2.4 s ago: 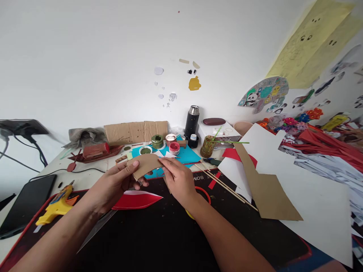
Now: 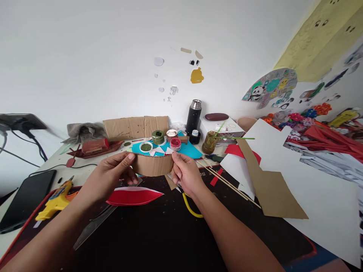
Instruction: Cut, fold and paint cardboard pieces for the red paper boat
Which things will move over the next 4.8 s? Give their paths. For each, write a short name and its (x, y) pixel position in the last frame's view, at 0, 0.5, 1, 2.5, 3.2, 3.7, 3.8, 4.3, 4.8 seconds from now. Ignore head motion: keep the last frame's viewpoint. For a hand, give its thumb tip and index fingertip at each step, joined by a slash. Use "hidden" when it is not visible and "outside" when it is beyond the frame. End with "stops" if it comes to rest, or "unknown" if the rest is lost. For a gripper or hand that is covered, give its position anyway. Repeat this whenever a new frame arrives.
small rectangular brown cardboard strip: (153, 166) (152, 168) (153, 167) (138, 165) (153, 175) (157, 169) (158, 169) (158, 168) (157, 172)
left hand: (139, 154)/(137, 166) (140, 157)/(136, 166) (141, 156)/(140, 163) (132, 149)/(121, 163) (138, 157)/(140, 162) (150, 163)/(140, 169) (148, 163)/(146, 166) (146, 163)/(144, 165) (148, 166)/(146, 170)
right hand: (173, 150)/(178, 167) (173, 150)/(174, 165) (172, 149)/(174, 162) (155, 167)/(156, 175) (167, 153)/(168, 162) (173, 149)/(171, 160) (173, 148)/(173, 164) (171, 150)/(170, 163) unknown

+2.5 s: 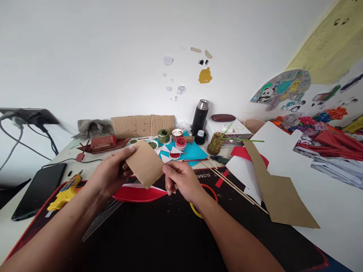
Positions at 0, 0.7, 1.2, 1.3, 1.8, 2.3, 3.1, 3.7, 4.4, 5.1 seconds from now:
small rectangular brown cardboard strip: (145, 163) (159, 174) (163, 168) (164, 168) (164, 167) (163, 171) (160, 172) (154, 184) (152, 184) (149, 200)
left hand: (139, 147)/(128, 160) (146, 156)/(147, 160) (157, 161)/(147, 167) (155, 162)/(152, 165) (153, 162)/(150, 164) (156, 165)/(152, 169) (155, 163)/(148, 171) (155, 169)/(154, 175) (159, 173)/(156, 177) (161, 190)/(156, 191)
right hand: (162, 166)/(162, 174) (173, 153)/(174, 162) (179, 148)/(176, 160) (180, 147)/(178, 163) (178, 150)/(175, 163) unknown

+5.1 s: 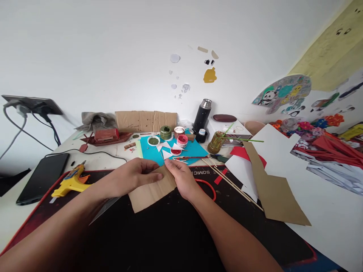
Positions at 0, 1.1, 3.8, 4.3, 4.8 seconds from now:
small rectangular brown cardboard strip: (152, 190) (153, 192) (159, 165) (152, 174) (161, 159)
left hand: (164, 181)/(158, 182) (171, 180)/(164, 185) (152, 143)/(148, 152) (157, 147)/(150, 155) (168, 165)/(156, 135)
right hand: (165, 157)/(168, 174) (164, 159)/(167, 174) (182, 146)/(173, 162) (161, 162)/(162, 175) (170, 153)/(168, 164)

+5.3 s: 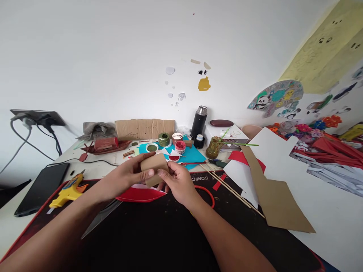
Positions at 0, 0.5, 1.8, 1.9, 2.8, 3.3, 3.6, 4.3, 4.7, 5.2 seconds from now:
left hand: (157, 170)/(157, 152) (159, 174)/(158, 146) (158, 170)/(158, 157) (159, 170)/(158, 156) (154, 158)/(142, 138) (147, 153)/(143, 150) (154, 164)/(151, 156) (152, 160)/(152, 158) (154, 159)/(152, 156) (153, 165)/(152, 161)
right hand: (155, 169)/(159, 173) (157, 166)/(161, 174) (155, 169)/(161, 159) (154, 171)/(160, 159) (155, 169)/(159, 159) (159, 165)/(161, 173) (173, 154)/(173, 161) (175, 153)/(173, 166) (175, 154)/(171, 165) (173, 156)/(169, 165)

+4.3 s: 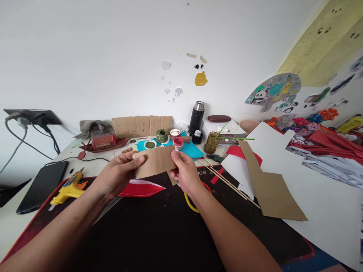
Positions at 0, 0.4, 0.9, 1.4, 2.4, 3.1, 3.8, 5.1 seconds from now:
small rectangular brown cardboard strip: (155, 162) (154, 162) (154, 166) (156, 171) (159, 172) (159, 171) (155, 182) (154, 182)
left hand: (149, 156)/(150, 154) (150, 155)/(150, 153) (150, 161)/(149, 157) (151, 163)/(149, 160) (162, 171)/(162, 170) (163, 172)/(163, 170) (159, 173)/(158, 176) (159, 173)/(157, 177)
right hand: (172, 149)/(171, 162) (171, 149)/(168, 160) (169, 152)/(167, 161) (167, 152)/(166, 162) (166, 152)/(166, 167) (168, 151)/(168, 166) (162, 155)/(163, 167) (159, 157)/(160, 171)

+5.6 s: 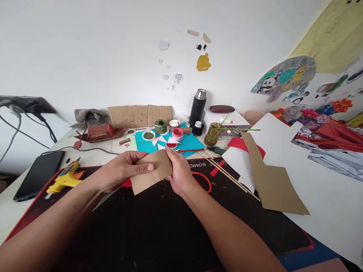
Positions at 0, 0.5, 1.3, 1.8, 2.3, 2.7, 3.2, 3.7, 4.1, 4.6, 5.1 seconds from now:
small rectangular brown cardboard strip: (153, 172) (151, 168) (150, 158) (153, 166) (150, 161) (153, 158) (151, 158) (153, 162) (153, 157) (153, 162) (158, 160)
left hand: (157, 166)/(155, 169) (152, 163)/(153, 165) (159, 163)/(151, 165) (165, 170)/(162, 172) (160, 164)/(153, 165) (162, 163)/(159, 163) (160, 159)/(155, 161) (164, 166)/(159, 170) (164, 164)/(161, 163) (165, 171)/(163, 174) (160, 159)/(159, 162)
right hand: (162, 144)/(166, 157) (161, 146)/(162, 159) (157, 151)/(157, 138) (162, 153)/(148, 145) (158, 148)/(158, 137) (161, 146)/(160, 135) (157, 149)/(157, 138) (159, 152)/(153, 141) (160, 149)/(153, 141) (160, 156)/(149, 148) (159, 149)/(154, 143)

